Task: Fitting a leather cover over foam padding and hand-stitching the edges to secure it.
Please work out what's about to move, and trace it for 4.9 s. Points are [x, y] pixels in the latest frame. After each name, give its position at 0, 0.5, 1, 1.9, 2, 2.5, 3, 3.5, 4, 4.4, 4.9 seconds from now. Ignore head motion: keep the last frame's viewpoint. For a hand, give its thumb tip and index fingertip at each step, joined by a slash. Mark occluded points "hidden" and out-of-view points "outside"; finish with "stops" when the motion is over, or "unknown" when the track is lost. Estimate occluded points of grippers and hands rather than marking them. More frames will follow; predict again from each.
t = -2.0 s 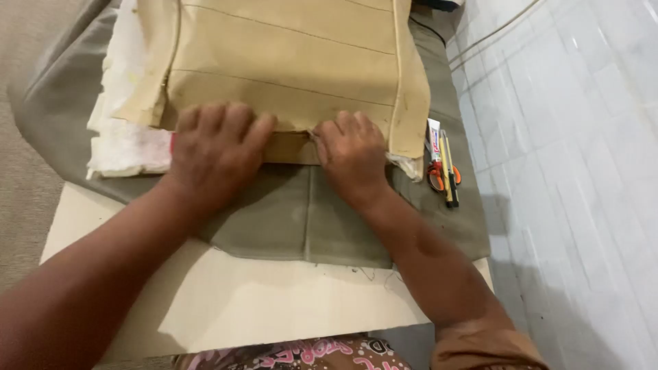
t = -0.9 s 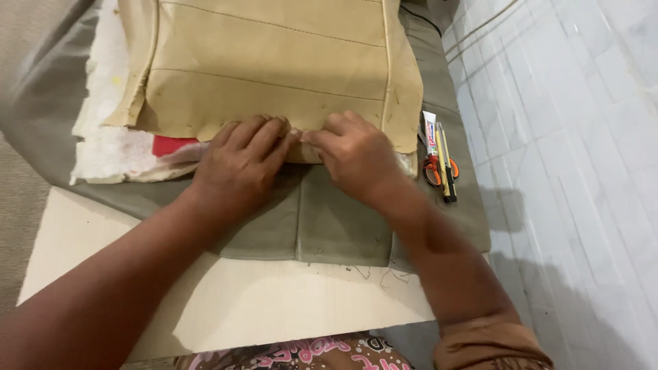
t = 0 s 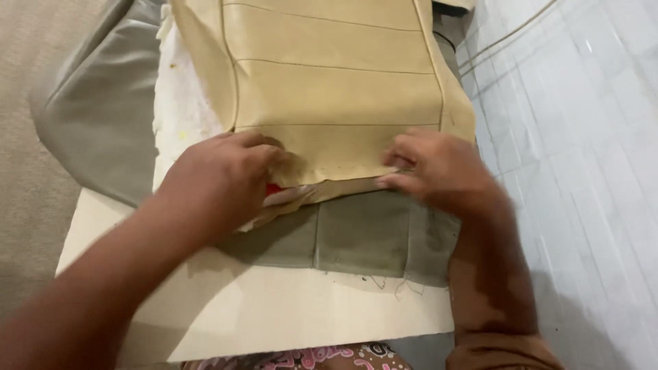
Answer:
left hand: [273, 171]/[285, 164] [273, 194]/[280, 171] [274, 177]/[279, 180] [214, 197]/[195, 202] [241, 194]/[220, 191] [264, 214]/[286, 188] [245, 211]/[261, 199] [276, 210]/[268, 205] [271, 210]/[274, 208] [266, 192]/[265, 189] [256, 192]/[251, 186]
right hand: [380, 186]/[394, 168] [285, 195]/[291, 194] [287, 187]/[293, 185] [307, 155]/[305, 158] [315, 145]/[312, 155] [309, 165]/[309, 171] [265, 227]/[267, 210] [278, 194]/[285, 188] [281, 206]/[279, 195] [279, 190]/[285, 170] [281, 179]/[280, 164]

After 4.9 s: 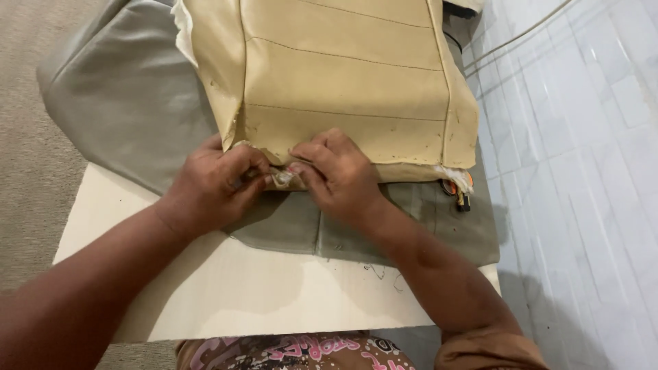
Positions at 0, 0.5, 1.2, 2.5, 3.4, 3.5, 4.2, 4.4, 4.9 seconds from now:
beige leather cover with white lining: [339, 64] [339, 63] [337, 65] [324, 58] [324, 60] [326, 60] [325, 65] stops
left hand: [265, 178]/[260, 172] [264, 169]/[256, 158] [282, 195]/[275, 146] [174, 94]/[170, 57] [359, 186]/[365, 175] [361, 187]/[367, 175] [368, 203]/[357, 202] [360, 220]/[374, 191] [356, 231]/[348, 222]
right hand: [292, 166]/[291, 151] [312, 156]/[306, 151] [286, 169]/[291, 167] [302, 184]/[299, 169] [379, 174]/[382, 167] [390, 176]/[392, 170] [413, 157]/[419, 155] [397, 180]/[399, 174] [366, 208]/[357, 182]

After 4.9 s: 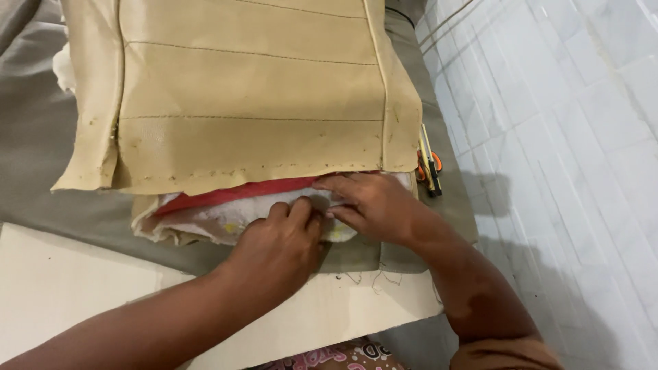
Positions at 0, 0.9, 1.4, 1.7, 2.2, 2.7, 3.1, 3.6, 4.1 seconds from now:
beige leather cover with white lining: [250, 66] [249, 60] [226, 53] [251, 49] [248, 54] [248, 46] [241, 39] [233, 43] [237, 47]
red foam pad: [252, 191] [252, 191] [279, 164] [280, 152] [283, 177] [279, 173] [273, 165] [272, 173] [162, 187]
left hand: [321, 238]/[312, 230] [316, 235]/[299, 217] [205, 180]/[183, 178] [240, 149]/[223, 111] [240, 168]/[239, 188] [264, 162]/[247, 179] [277, 178]/[260, 164] [278, 166]/[262, 167] [309, 241]/[299, 230]
right hand: [330, 211]/[315, 186] [329, 188]/[331, 165] [345, 167]/[367, 160] [363, 144]/[384, 119] [353, 144]/[365, 152] [343, 143]/[356, 155] [290, 101]/[304, 114] [297, 203]/[295, 193] [310, 138]/[305, 141]

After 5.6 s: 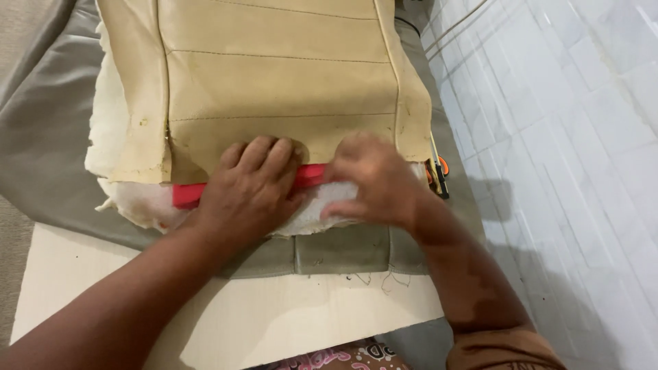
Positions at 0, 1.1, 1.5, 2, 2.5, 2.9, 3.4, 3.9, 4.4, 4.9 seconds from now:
beige leather cover with white lining: [276, 66] [278, 67] [263, 63] [265, 64] [265, 60] [277, 52] [262, 52] stops
left hand: [306, 182]/[293, 162] [295, 180]/[306, 166] [275, 175]/[269, 170] [308, 184]/[316, 169] [313, 178]/[320, 170] [315, 184]/[319, 180] [302, 175]/[297, 159] [287, 172]/[292, 158] [287, 181]/[301, 169] [349, 192]/[356, 169]
right hand: [317, 216]/[329, 182] [325, 168]/[328, 150] [357, 166]/[352, 147] [347, 164]/[343, 151] [341, 162]/[344, 152] [374, 115]/[376, 111] [316, 184]/[321, 158] [342, 184]/[356, 172] [354, 143]/[350, 143] [362, 149]/[362, 147]

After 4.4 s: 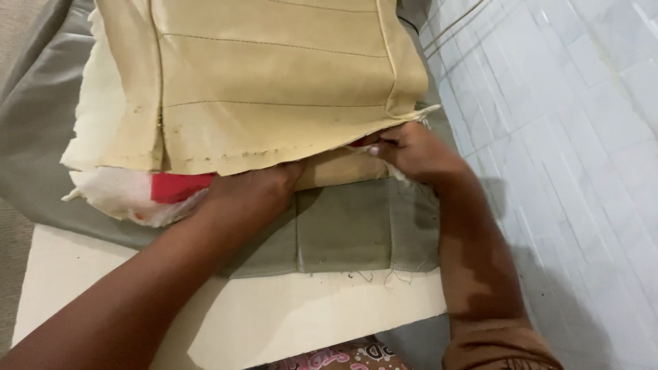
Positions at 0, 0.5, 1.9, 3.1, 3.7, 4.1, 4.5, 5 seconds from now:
left hand: [291, 185]/[305, 173] [352, 195]/[359, 173] [355, 218]/[352, 184] [322, 178]/[313, 178] [336, 228]/[334, 215] [344, 214]/[337, 204] [341, 211]/[338, 206] [350, 234]/[346, 221]
right hand: [356, 146]/[353, 146] [364, 152]/[364, 149] [367, 154]/[368, 143] [342, 168]/[346, 158] [338, 181]/[352, 178] [344, 170]/[354, 165] [336, 169]/[348, 158] [364, 166]/[370, 167]

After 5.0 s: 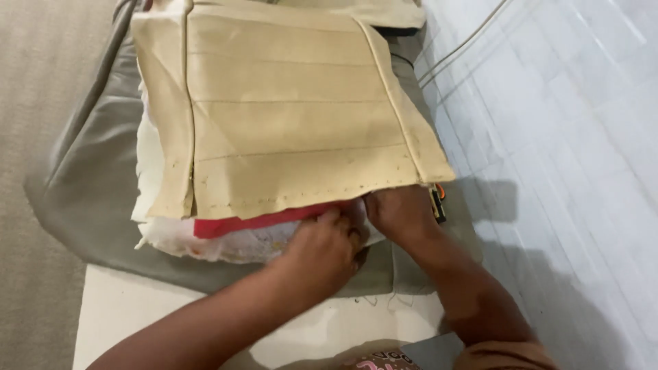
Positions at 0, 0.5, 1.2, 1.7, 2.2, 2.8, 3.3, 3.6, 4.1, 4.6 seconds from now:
red foam pad: [283, 217] [285, 212] [277, 206] [278, 206] [269, 208] [289, 190] stops
left hand: [356, 256]/[352, 245] [297, 256]/[300, 253] [289, 249]/[284, 246] [283, 247]/[275, 240] [279, 261]/[246, 245] [279, 223]/[272, 225] [307, 215]/[281, 181] [316, 198]/[309, 199] [309, 201]/[317, 184] [318, 203]/[330, 184]
right hand: [366, 194]/[372, 193] [303, 234]/[278, 225] [292, 221]/[270, 216] [293, 237]/[279, 218] [303, 239]/[310, 236] [309, 208]/[310, 199] [322, 187]/[327, 189] [319, 186]/[323, 186] [346, 174]/[348, 175] [338, 186]/[342, 185]

